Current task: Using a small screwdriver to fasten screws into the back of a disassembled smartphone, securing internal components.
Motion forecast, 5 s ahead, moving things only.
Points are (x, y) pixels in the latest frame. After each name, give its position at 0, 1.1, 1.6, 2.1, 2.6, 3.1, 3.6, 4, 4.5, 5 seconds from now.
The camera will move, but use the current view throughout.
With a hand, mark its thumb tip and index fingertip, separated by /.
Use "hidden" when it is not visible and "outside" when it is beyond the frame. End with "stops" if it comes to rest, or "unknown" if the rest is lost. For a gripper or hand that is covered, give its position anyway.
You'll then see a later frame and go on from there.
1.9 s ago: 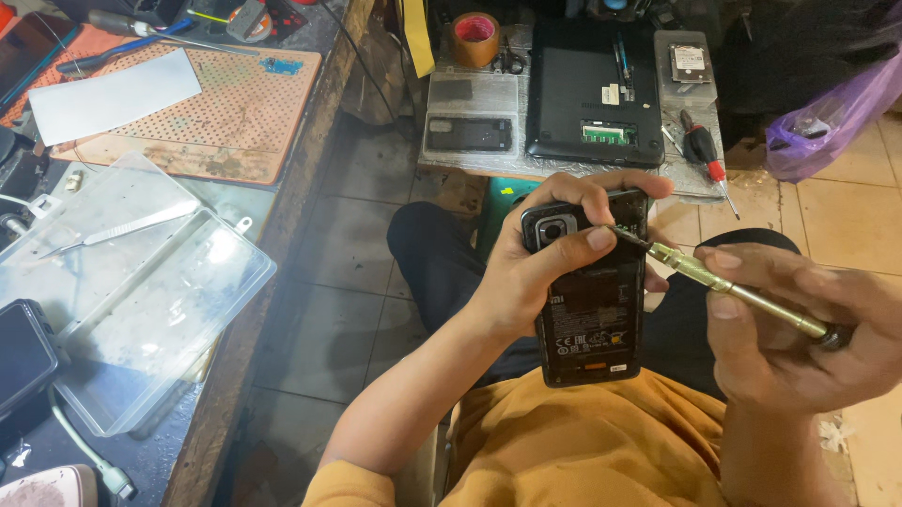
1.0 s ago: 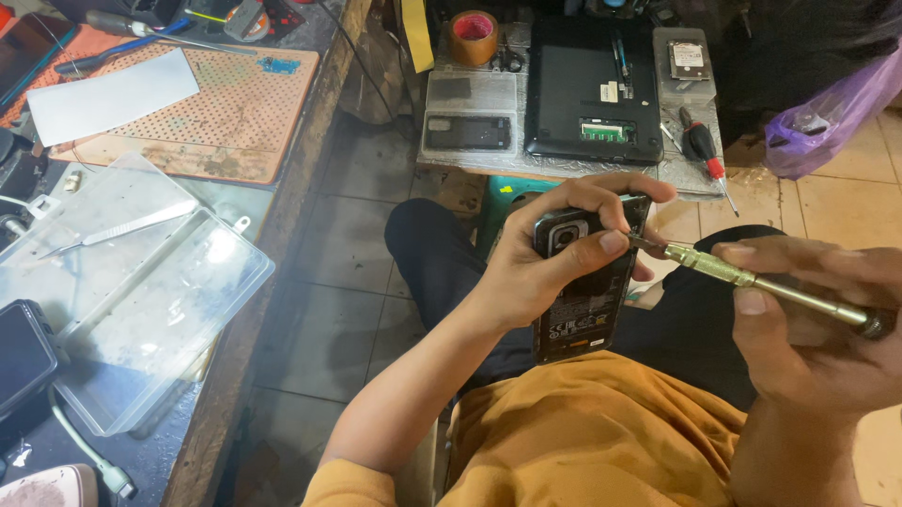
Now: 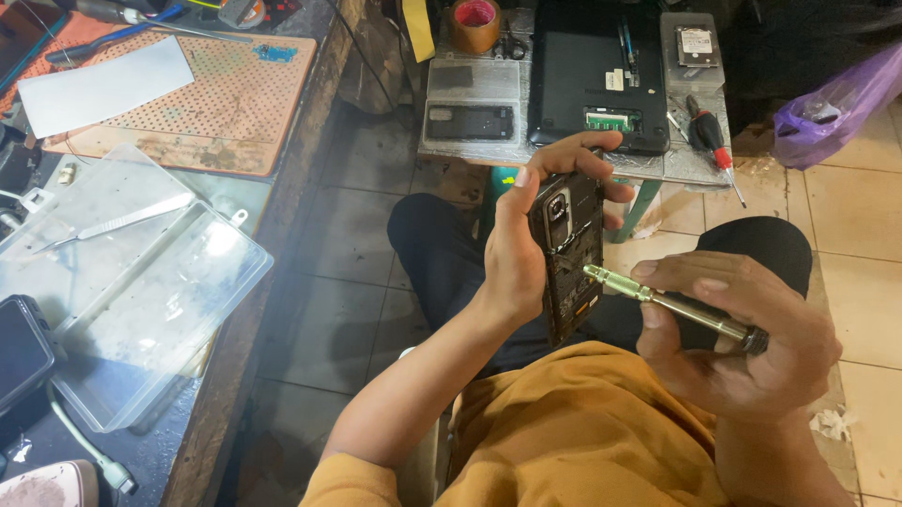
black smartphone with back removed: (571, 256) (565, 247) (560, 245) (556, 242) (553, 239) (563, 249) (569, 244) (572, 243) (553, 226) (545, 204)
gold precision screwdriver: (669, 301) (655, 291) (650, 292) (653, 288) (646, 288) (680, 272) (736, 266) (688, 246) (632, 196) (620, 170)
left hand: (532, 167)/(604, 179) (525, 182)/(595, 175) (515, 181)/(587, 168) (516, 194)/(581, 175) (508, 196)/(572, 173) (495, 184)/(574, 178) (607, 232)/(615, 227) (565, 178)/(579, 185) (564, 166)/(569, 171) (557, 164)/(560, 171)
right hand: (652, 304)/(705, 277) (634, 285)/(683, 258) (631, 287)/(676, 265) (621, 297)/(690, 243) (627, 292)/(679, 250) (651, 279)/(740, 221) (703, 263)/(825, 210) (678, 249)/(778, 217) (627, 198)/(675, 170) (611, 173)/(640, 141)

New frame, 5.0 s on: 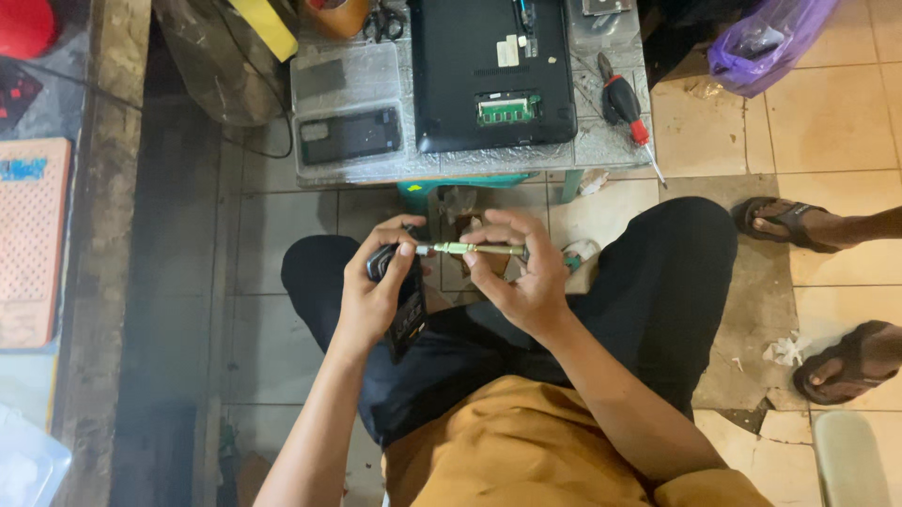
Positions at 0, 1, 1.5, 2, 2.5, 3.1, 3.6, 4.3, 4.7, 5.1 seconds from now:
black smartphone with back removed: (403, 293) (422, 288) (427, 280) (388, 317) (370, 319) (371, 315) (377, 318) (371, 311) (374, 310) (379, 302)
gold precision screwdriver: (472, 248) (464, 230) (422, 223) (373, 262) (362, 262) (356, 263) (362, 262) (348, 263) (350, 272) (357, 264)
black laptop: (493, 65) (493, 65) (493, 65) (493, 65) (493, 65) (493, 65) (484, 60) (482, 57) (483, 62) (529, 56)
blue and black pen-like tools: (523, 17) (523, 17) (523, 17) (515, 6) (362, 107) (355, 149) stops
left hand: (409, 243)/(416, 247) (407, 240)/(416, 244) (402, 223)/(408, 222) (348, 266)/(364, 267) (338, 264)/(353, 266) (333, 264)/(347, 266) (338, 262)/(353, 265) (325, 262)/(338, 266) (322, 272)/(338, 275) (328, 266)/(347, 266)
right hand: (465, 251)/(488, 211) (473, 229)/(470, 211) (448, 187)/(440, 185) (517, 28)/(533, 36) (391, 132)/(407, 127) (514, 58)/(550, 45) (515, 56)/(573, 42) (541, 26)/(538, 41) (538, 54)/(538, 60) (593, 75)/(585, 73)

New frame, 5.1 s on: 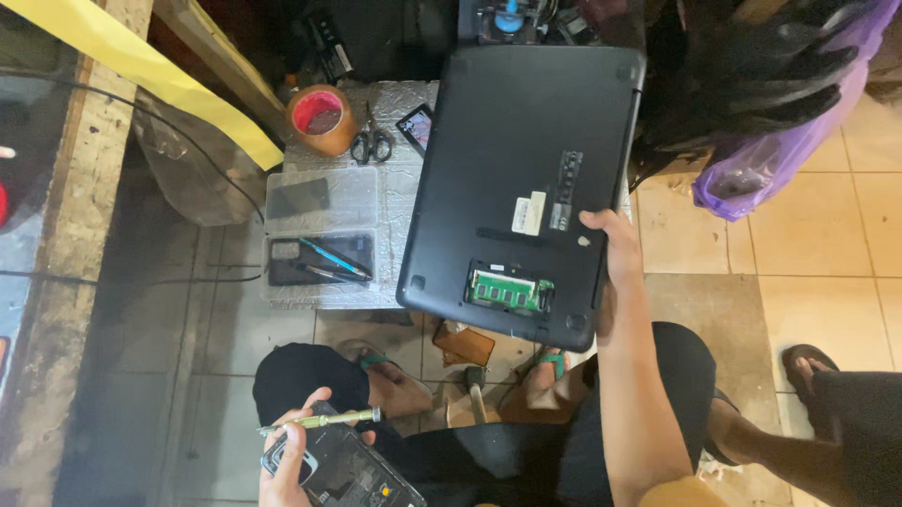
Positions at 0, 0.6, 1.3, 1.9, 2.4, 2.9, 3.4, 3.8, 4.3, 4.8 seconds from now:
black smartphone with back removed: (345, 468) (362, 469) (365, 481) (341, 460) (337, 451) (333, 453) (327, 457) (331, 457) (316, 463) (322, 458)
gold precision screwdriver: (324, 420) (349, 415) (344, 425) (327, 422) (325, 417) (322, 417) (316, 418) (320, 417) (304, 427) (310, 421)
black laptop: (521, 190) (779, 248) outside hidden hidden hidden hidden hidden hidden hidden
silver hard drive: (589, 126) (589, 126) (589, 126) (587, 118) (499, 174) stops
small clear hinged plastic box: (582, 129) (582, 129) (582, 129) (582, 129) (582, 129) (579, 110) (537, 114) (544, 113) (542, 130) (569, 115)
left hand: (291, 428)/(314, 420) (317, 417)/(336, 411) (313, 425)/(334, 419) (292, 424)/(314, 420) (290, 419)/(311, 414) (288, 415)/(313, 411) (284, 421)/(305, 414) (289, 420)/(311, 413) (271, 431)/(293, 423) (276, 425)/(297, 416)
right hand: (585, 218)/(577, 210) (864, 345)/(835, 293) (873, 319)/(863, 302) (573, 140)/(591, 117) (495, 180)/(514, 165) (538, 146)/(547, 119) (531, 154)/(542, 103) (532, 135)/(536, 98) (536, 126)/(547, 78) (595, 116)/(608, 108)

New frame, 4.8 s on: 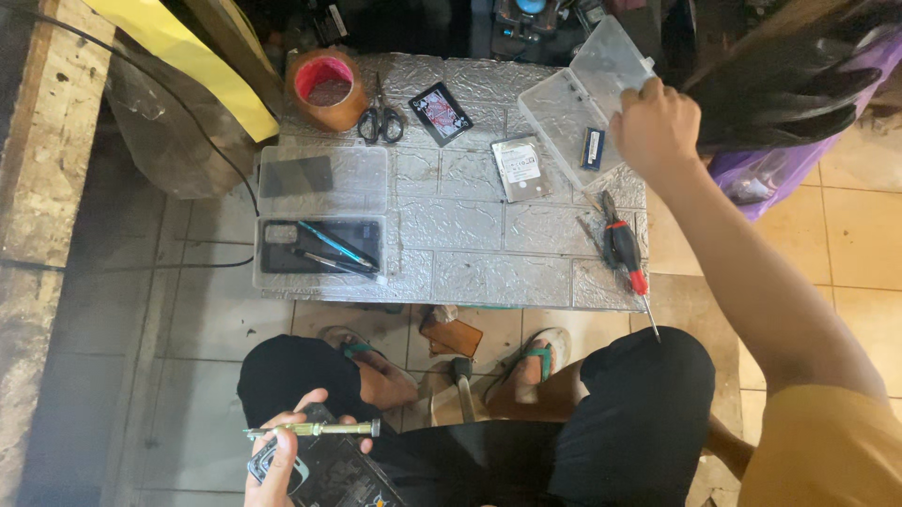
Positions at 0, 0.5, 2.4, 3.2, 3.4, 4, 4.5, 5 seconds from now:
black smartphone with back removed: (331, 469) (331, 473) outside outside outside outside outside outside
gold precision screwdriver: (317, 428) (315, 430) (396, 470) (489, 453) outside outside outside outside
left hand: (281, 433)/(303, 423) (281, 437)/(303, 427) (367, 470)/(380, 459) (256, 481)/(338, 453) (270, 487)/(342, 449) (267, 502)/(336, 457) outside/(338, 460) outside
right hand: (621, 115)/(634, 108) (580, 162)/(610, 155) (721, 306)/(738, 322) (486, 454)/(497, 449) outside outside outside outside/(462, 479)

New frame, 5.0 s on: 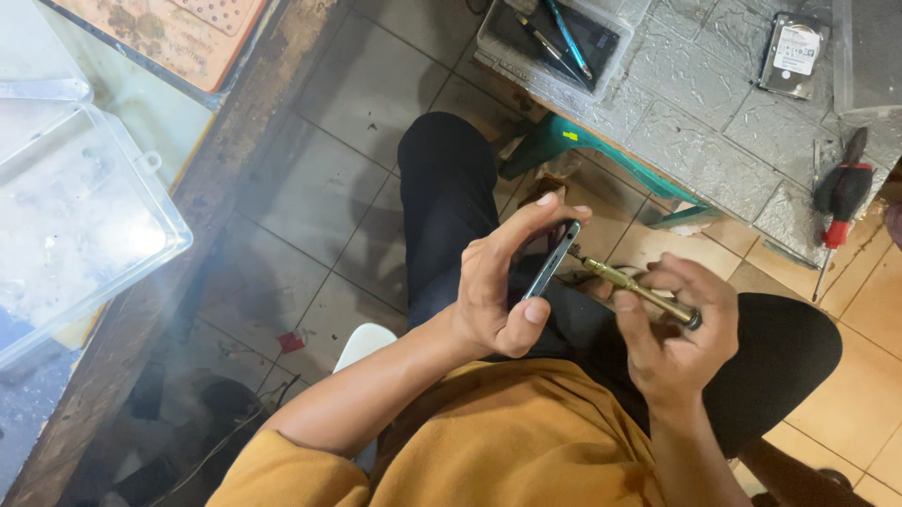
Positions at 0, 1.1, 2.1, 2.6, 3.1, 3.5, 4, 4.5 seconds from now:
black smartphone with back removed: (550, 268) (535, 253) (552, 293) stops
gold precision screwdriver: (634, 287) (628, 277) (649, 280) (640, 283) (644, 288) (658, 288) (647, 284) (632, 280)
left hand: (541, 305)/(551, 207) (505, 239)/(563, 186) (579, 229)/(585, 216) (584, 237)/(586, 226) (582, 239)/(586, 231) (585, 251)/(587, 240) (585, 243)/(584, 236) (579, 230)/(579, 227)
right hand: (634, 295)/(669, 265) (606, 270)/(656, 243) (646, 285)/(682, 271) (639, 293)/(681, 283) (643, 295)/(685, 286) (654, 296)/(706, 280) (643, 292)/(684, 279) (632, 290)/(660, 277)

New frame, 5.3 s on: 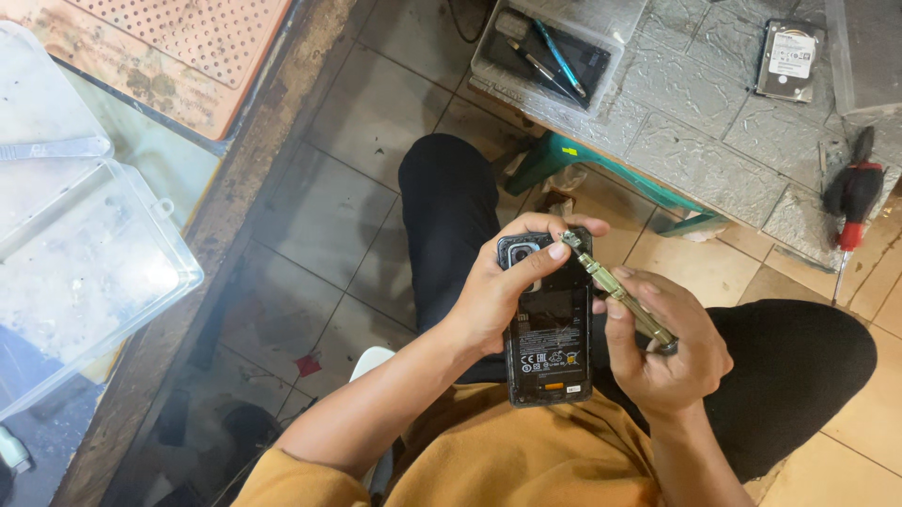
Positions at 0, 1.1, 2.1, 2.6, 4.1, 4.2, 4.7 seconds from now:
gold precision screwdriver: (620, 293) (661, 301) (677, 300) (672, 302) (641, 301) stops
left hand: (566, 250)/(565, 244) (577, 272)/(576, 264) (581, 270)/(579, 266) (531, 233)/(587, 247) (536, 236)/(585, 245) stops
right hand: (616, 298)/(639, 286) (667, 303)/(696, 276) (676, 302)/(726, 275) (669, 298)/(746, 274) (629, 299)/(688, 272) (629, 301)/(681, 277) (628, 302)/(668, 284)

